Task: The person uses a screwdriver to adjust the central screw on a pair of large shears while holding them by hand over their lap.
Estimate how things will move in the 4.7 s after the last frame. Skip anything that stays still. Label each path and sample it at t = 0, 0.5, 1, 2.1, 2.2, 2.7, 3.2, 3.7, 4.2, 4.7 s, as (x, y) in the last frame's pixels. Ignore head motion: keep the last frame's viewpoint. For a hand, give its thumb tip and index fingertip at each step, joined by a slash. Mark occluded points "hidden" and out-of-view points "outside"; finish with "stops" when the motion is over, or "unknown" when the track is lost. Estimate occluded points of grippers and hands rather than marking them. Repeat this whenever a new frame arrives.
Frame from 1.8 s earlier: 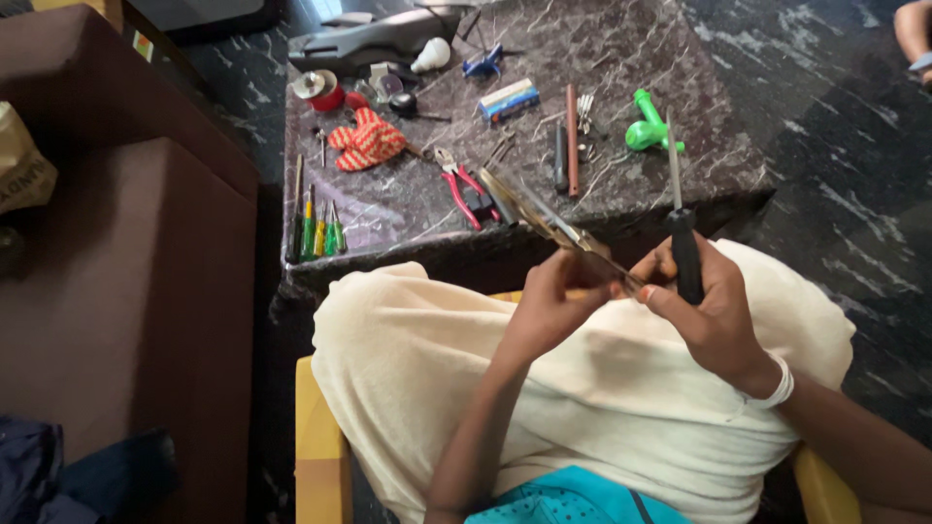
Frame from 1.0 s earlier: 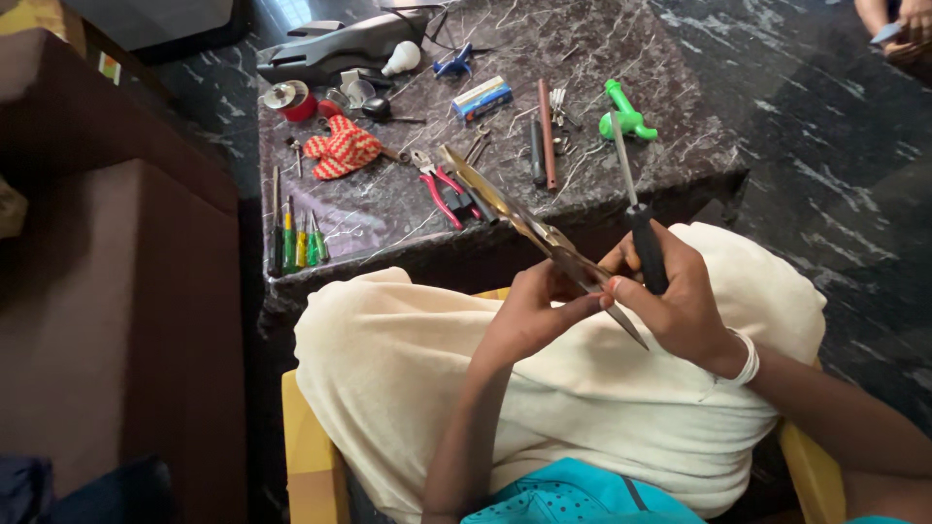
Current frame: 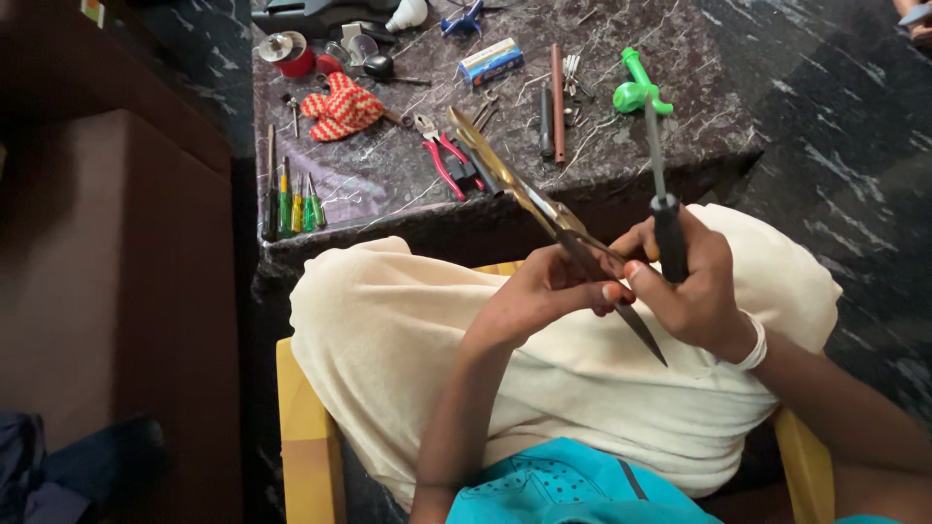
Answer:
large brass-handled shears: (564, 226) (568, 220) (545, 199) (553, 206) (560, 205) (573, 224) stops
black-handled flathead screwdriver: (663, 199) (666, 179) (662, 166) (658, 175) (660, 177) (641, 189) (644, 190) (640, 187) (650, 177) (649, 182)
left hand: (611, 292)/(623, 274) (614, 271)/(615, 260) (550, 222)/(589, 241) (551, 227)/(565, 222) (556, 222)/(563, 217) (548, 221)/(601, 229) (541, 223)/(593, 231) (581, 235)/(603, 241) (594, 241)/(590, 235) (593, 246)/(587, 239)
right hand: (633, 263)/(656, 258) (638, 260)/(656, 247) (656, 246)/(670, 231) (654, 257)/(668, 245) (652, 253)/(663, 244) (634, 261)/(647, 250) (631, 263)/(645, 254) (630, 251)/(641, 243) (633, 252)/(654, 245) (637, 254)/(653, 246)

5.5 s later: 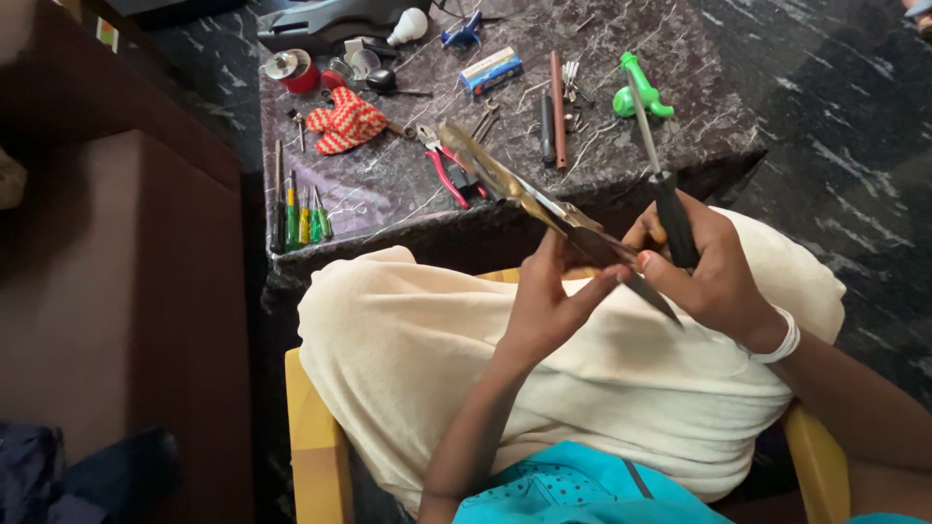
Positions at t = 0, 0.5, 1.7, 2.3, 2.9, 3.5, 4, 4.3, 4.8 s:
large brass-handled shears: (574, 223) (570, 212) (566, 213) (586, 190) (590, 190) (574, 202) (574, 209) (568, 220) (566, 217)
black-handled flathead screwdriver: (658, 176) (659, 160) (652, 193) (673, 167) (669, 160) (657, 171) (649, 178) (643, 182) (641, 185)
left hand: (623, 273)/(600, 232) (569, 230)/(537, 205) (533, 216)/(575, 241) (550, 254)/(572, 197) (619, 252)/(586, 197) (535, 210)/(562, 215) (578, 235)/(567, 209) (574, 237)/(563, 219) (568, 238)/(565, 223)
right hand: (644, 259)/(664, 246) (656, 246)/(668, 230) (635, 263)/(655, 252) (649, 238)/(672, 232) (645, 234)/(662, 225) (637, 247)/(655, 238) (637, 256)/(656, 246) (629, 262)/(653, 250) (628, 259)/(644, 251)

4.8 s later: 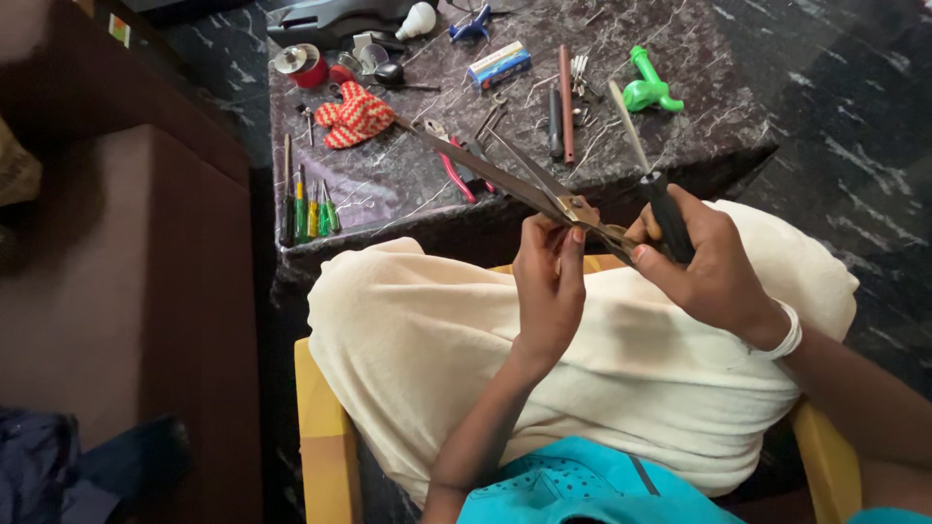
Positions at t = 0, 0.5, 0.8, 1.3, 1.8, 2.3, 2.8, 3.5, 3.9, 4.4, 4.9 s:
large brass-handled shears: (575, 210) (571, 214) (573, 213) (568, 219) (573, 221) (574, 215) (578, 214) (569, 210) (567, 211) (540, 245) (550, 238)
black-handled flathead screwdriver: (651, 178) (643, 198) (649, 191) (643, 196) (653, 180) (668, 157) (658, 176) (640, 200) (635, 193) (613, 222) (623, 210)
left hand: (577, 231)/(574, 216) (550, 225)/(562, 231) (570, 241)/(571, 230) (565, 241)/(546, 230) (574, 242)/(562, 211) (563, 231)/(588, 228) (553, 225)/(595, 229) (554, 212)/(599, 187) (530, 206)/(569, 167) (451, 206)/(491, 150) (491, 197)/(580, 162)
right hand: (638, 252)/(654, 244) (635, 257)/(644, 243) (637, 257)/(649, 242) (638, 264)/(648, 249) (644, 258)/(665, 244) (657, 244)/(676, 227) (649, 247)/(662, 238) (636, 261)/(636, 242) (626, 257)/(630, 239) (602, 288)/(614, 265) (612, 282)/(620, 257)

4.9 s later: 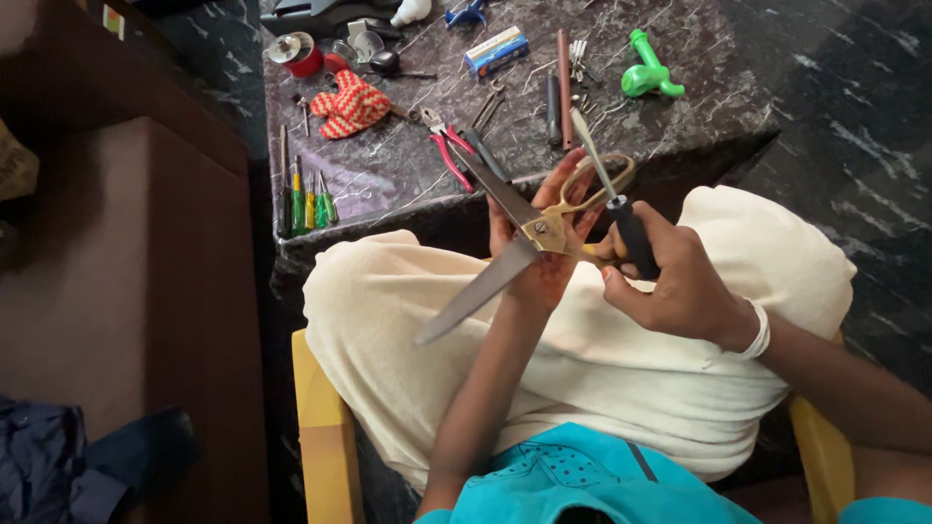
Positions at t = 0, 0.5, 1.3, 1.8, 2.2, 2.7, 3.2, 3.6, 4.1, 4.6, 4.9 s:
large brass-handled shears: (543, 230) (547, 230) (558, 218) (551, 228) (540, 238) (521, 264) (516, 269) (539, 241) (567, 218) (568, 218) (561, 226)
black-handled flathead screwdriver: (616, 202) (624, 198) (641, 182) (631, 185) (610, 211) (564, 263) (563, 260) (612, 214) (652, 195) (643, 206) (641, 193)
left hand: (484, 189)/(574, 153) (513, 198)/(589, 213) (545, 208)/(585, 211) (468, 199)/(496, 161) (455, 187)/(485, 151) (471, 191)/(501, 164) (510, 191)/(563, 167) (525, 191)/(623, 183) (492, 187)/(588, 179) (516, 196)/(589, 191) (515, 220)/(577, 204)
right hand: (605, 275)/(613, 250) (609, 270)/(625, 248) (618, 258)/(631, 234) (612, 266)/(631, 248) (600, 279)/(610, 259) (577, 307)/(590, 287) (575, 309)/(575, 276) (602, 278)/(609, 257) (628, 258)/(637, 247) (624, 267)/(641, 261) (623, 267)/(637, 255)

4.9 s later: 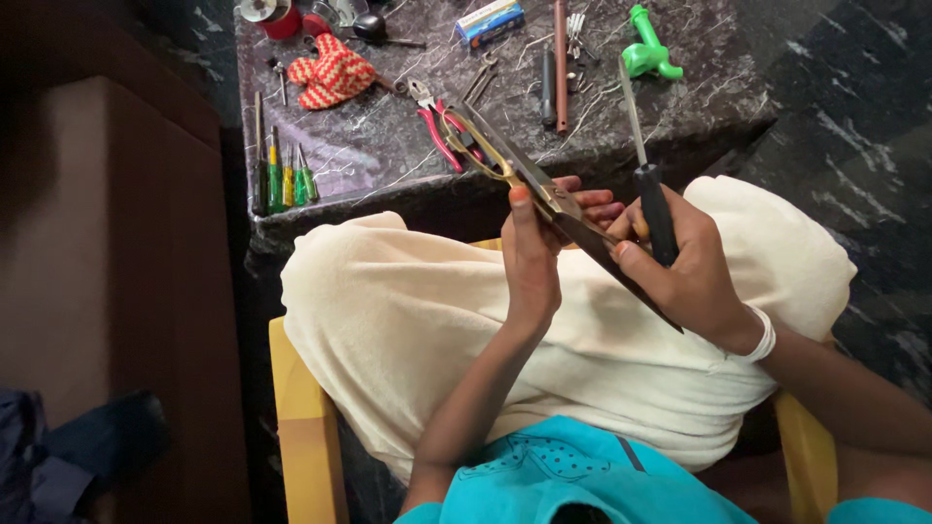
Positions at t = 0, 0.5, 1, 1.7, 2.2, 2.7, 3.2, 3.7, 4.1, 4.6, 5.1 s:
large brass-handled shears: (558, 204) (549, 211) (545, 214) (555, 200) (565, 187) (565, 190) (562, 186) (571, 182) stops
black-handled flathead screwdriver: (645, 170) (624, 225) (635, 197) (649, 175) (667, 155) (665, 153) (669, 154) (677, 173) (658, 186) (660, 184) (660, 193)
left hand: (510, 197)/(573, 180) (527, 166)/(591, 199) (535, 169)/(607, 155) (548, 200)/(587, 193) (592, 223)/(568, 156) (588, 207)/(524, 126) (578, 215)/(524, 121) (553, 200)/(571, 172) (535, 176)/(560, 173) (548, 191)/(563, 174) (546, 197)/(557, 194)
right hand: (622, 249)/(637, 237) (604, 267)/(618, 247) (604, 265)/(612, 241) (613, 250)/(640, 234) (629, 239)/(653, 224) (630, 238)/(652, 222) (632, 238)/(654, 224) (632, 241)/(658, 236) (616, 241)/(632, 224) (618, 242)/(648, 238) (616, 245)/(643, 242)

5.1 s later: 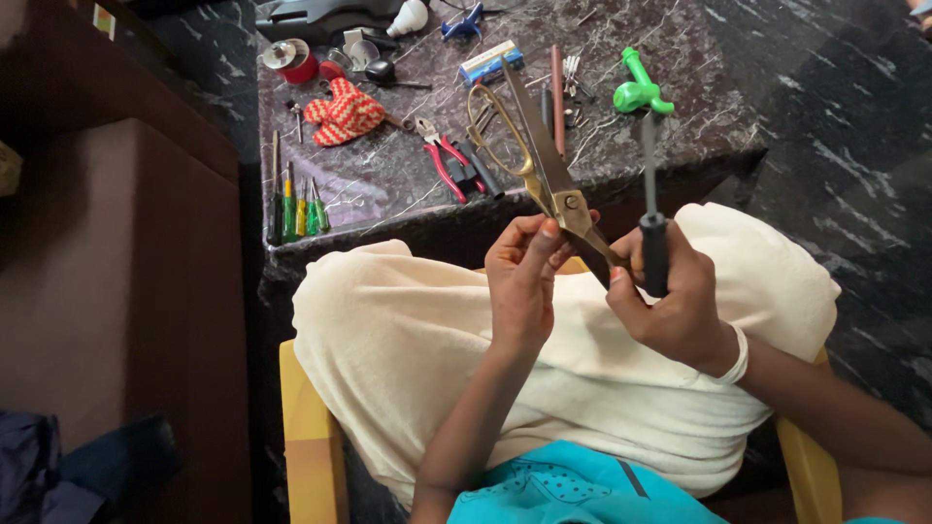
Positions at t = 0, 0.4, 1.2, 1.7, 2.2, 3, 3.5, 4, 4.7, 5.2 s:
large brass-handled shears: (569, 208) (564, 214) (557, 220) (551, 225) (553, 230) (543, 237) (553, 229) (548, 234) (549, 232) (562, 219)
black-handled flathead screwdriver: (652, 221) (625, 253) (654, 208) (648, 208) (654, 210) (640, 225) (652, 213) (636, 218) (620, 251) (639, 229)
left hand: (547, 226)/(557, 222) (532, 211)/(560, 209) (594, 248)/(587, 180) (593, 255)/(595, 238) (567, 284)/(597, 270) (525, 206)/(550, 179) (547, 219)/(612, 222) (567, 233)/(590, 272) (572, 235)/(589, 273) (560, 258)/(609, 272)
right hand: (613, 270)/(638, 266) (609, 274)/(620, 259) (616, 276)/(632, 258) (610, 279)/(620, 253) (616, 277)/(640, 265) (604, 290)/(614, 268) (613, 283)/(642, 271) (606, 283)/(630, 273) (598, 290)/(613, 275) (603, 274)/(623, 270)

